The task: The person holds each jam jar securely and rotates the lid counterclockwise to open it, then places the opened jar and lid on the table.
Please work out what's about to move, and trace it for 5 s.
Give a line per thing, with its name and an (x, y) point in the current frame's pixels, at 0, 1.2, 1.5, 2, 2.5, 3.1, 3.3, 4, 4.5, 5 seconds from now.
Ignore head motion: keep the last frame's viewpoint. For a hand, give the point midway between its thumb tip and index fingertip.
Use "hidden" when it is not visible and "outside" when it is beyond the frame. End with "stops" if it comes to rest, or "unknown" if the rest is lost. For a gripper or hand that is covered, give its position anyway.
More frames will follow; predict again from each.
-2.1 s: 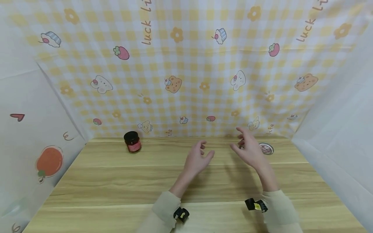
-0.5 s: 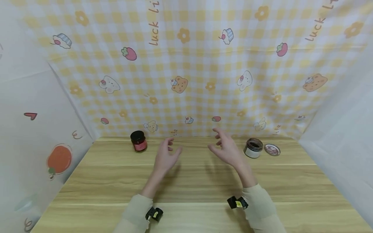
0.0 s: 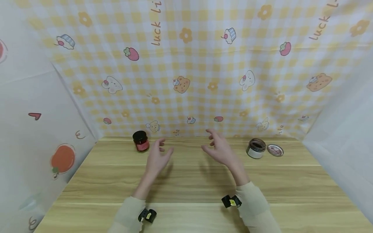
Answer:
left hand: (167, 144) (144, 145) (138, 144) (132, 142) (133, 141) (138, 140) (139, 141) (139, 144) stops
right hand: (202, 138) (179, 135) (173, 136) (165, 133) (156, 132) (142, 132) (139, 132) (136, 133) stops

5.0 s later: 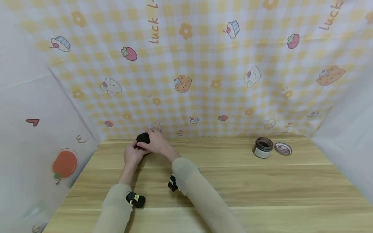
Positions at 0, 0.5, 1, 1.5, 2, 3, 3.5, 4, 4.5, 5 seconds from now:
red-labeled glass jam jar: (145, 146) (147, 143) (154, 143) (161, 143) (170, 144) (192, 148) (202, 152) (205, 155) (203, 158) (203, 161)
black jar lid with white lining: (143, 138) (148, 136) (156, 136) (164, 136) (174, 136) (197, 141) (208, 145) (211, 147) (210, 150) (210, 152)
left hand: (143, 145) (148, 145) (155, 145) (164, 147) (173, 146) (195, 153) (205, 157) (209, 161) (209, 164) (211, 166)
right hand: (138, 137) (141, 135) (148, 136) (156, 136) (166, 136) (190, 141) (202, 146) (204, 149) (204, 152) (204, 154)

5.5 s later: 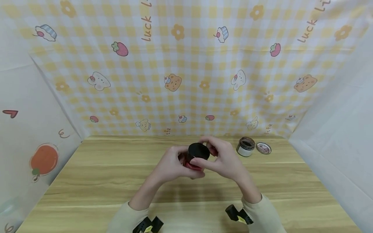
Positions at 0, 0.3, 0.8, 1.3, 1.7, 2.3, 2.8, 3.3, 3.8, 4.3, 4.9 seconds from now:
red-labeled glass jam jar: (193, 161) (194, 164) (195, 173) (195, 184) (194, 192) (195, 191) (194, 177) (194, 161) (192, 154) (191, 154) (192, 157)
black jar lid with white lining: (199, 151) (199, 154) (200, 161) (200, 168) (200, 175) (200, 175) (199, 163) (198, 147) (197, 144) (199, 147) (201, 149)
left hand: (200, 168) (200, 171) (198, 182) (196, 190) (198, 193) (202, 186) (198, 183) (200, 164) (198, 160) (196, 159) (197, 162)
right hand: (193, 154) (193, 156) (194, 164) (194, 172) (195, 179) (198, 180) (199, 160) (197, 146) (195, 145) (193, 148) (195, 150)

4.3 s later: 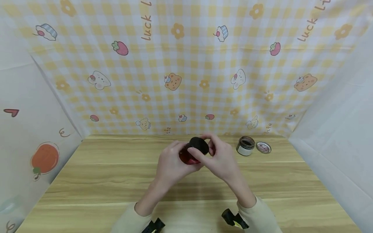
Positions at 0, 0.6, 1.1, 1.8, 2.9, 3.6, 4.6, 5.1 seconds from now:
red-labeled glass jam jar: (191, 153) (191, 156) (192, 159) (194, 169) (193, 175) (192, 167) (189, 154) (192, 151)
black jar lid with white lining: (199, 146) (201, 148) (200, 151) (201, 158) (204, 160) (209, 147) (212, 141) (213, 139)
left hand: (196, 157) (197, 161) (198, 164) (199, 175) (196, 184) (197, 173) (194, 157) (197, 154)
right hand: (193, 147) (194, 149) (194, 152) (194, 158) (199, 159) (205, 147) (209, 137) (211, 135)

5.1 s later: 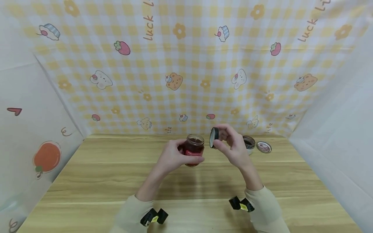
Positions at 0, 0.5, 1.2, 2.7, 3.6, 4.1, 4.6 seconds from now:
red-labeled glass jam jar: (194, 150) (195, 148) (198, 144) (201, 144) (204, 148) (206, 148) (208, 146)
black jar lid with white lining: (214, 138) (216, 134) (217, 133) (221, 145) (223, 150) (225, 152) (226, 152)
left hand: (198, 153) (200, 151) (203, 146) (203, 147) (206, 150) (207, 150) (209, 148)
right hand: (212, 134) (214, 134) (216, 135) (219, 147) (222, 152) (224, 155) (225, 156)

